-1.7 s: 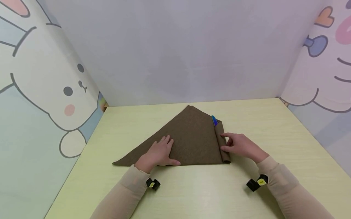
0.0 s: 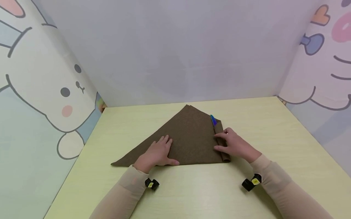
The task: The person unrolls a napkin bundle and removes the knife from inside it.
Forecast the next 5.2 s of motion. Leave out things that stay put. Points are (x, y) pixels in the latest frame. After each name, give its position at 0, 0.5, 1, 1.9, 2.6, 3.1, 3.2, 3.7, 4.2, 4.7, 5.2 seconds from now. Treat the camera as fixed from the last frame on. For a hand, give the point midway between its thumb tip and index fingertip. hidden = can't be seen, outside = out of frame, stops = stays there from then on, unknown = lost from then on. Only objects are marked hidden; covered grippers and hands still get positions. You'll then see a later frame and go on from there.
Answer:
iridescent table knife: (214, 122) (214, 123) (215, 122) (216, 122) (217, 122) (217, 121) (217, 121) (220, 124) stops
right hand: (216, 144) (218, 144) (219, 143) (220, 143) (222, 141) (224, 140) (225, 141) (228, 140) stops

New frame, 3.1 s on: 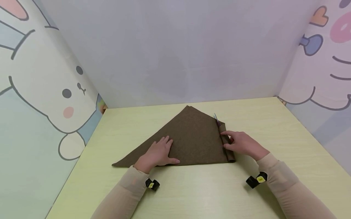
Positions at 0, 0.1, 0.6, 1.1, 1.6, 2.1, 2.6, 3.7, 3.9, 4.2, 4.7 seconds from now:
brown cloth napkin: (187, 139) (187, 139) (187, 139) (188, 139) (188, 139) (187, 139) (187, 139) (184, 140) (182, 140) (180, 139) (177, 139)

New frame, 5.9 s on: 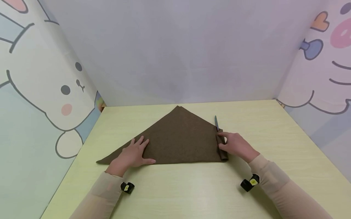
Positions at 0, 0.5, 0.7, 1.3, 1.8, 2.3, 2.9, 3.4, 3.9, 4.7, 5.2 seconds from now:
iridescent table knife: (217, 127) (218, 127) (219, 127) (220, 129) (220, 129) (220, 130) (222, 129) (223, 130) stops
right hand: (221, 140) (224, 141) (225, 142) (225, 142) (221, 143) (220, 145) (221, 144) (223, 144) (226, 143) (230, 144) (227, 145)

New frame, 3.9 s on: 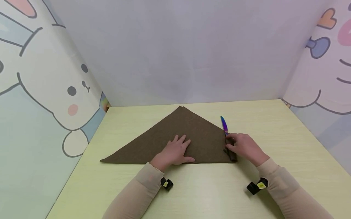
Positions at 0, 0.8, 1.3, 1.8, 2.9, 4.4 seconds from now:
iridescent table knife: (226, 130) (228, 131) (227, 131) (227, 131) (232, 133) (234, 134)
right hand: (228, 144) (233, 144) (230, 146) (231, 144) (238, 144) (239, 150)

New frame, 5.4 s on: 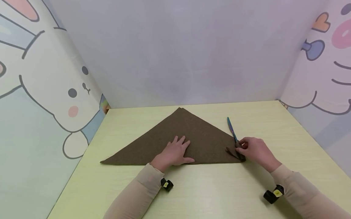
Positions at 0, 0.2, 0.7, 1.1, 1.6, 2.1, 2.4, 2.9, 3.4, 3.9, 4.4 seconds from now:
right hand: (240, 149) (241, 149) (243, 149) (245, 150) (246, 150) (240, 149) (231, 150) (228, 151) (237, 148) (246, 143) (255, 147)

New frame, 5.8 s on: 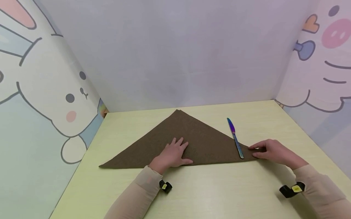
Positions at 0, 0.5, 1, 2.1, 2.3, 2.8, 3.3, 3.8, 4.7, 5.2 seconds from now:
brown cloth napkin: (179, 135) (179, 135) (179, 135) (180, 143) stops
iridescent table knife: (235, 138) (235, 138) (235, 138) (235, 138) (235, 138) (235, 138) (235, 138) (234, 137) (234, 139) (230, 133)
right hand: (254, 154) (261, 157) (268, 159) (240, 143) (239, 142) (238, 148) (238, 150) (240, 148) (239, 145) (236, 139)

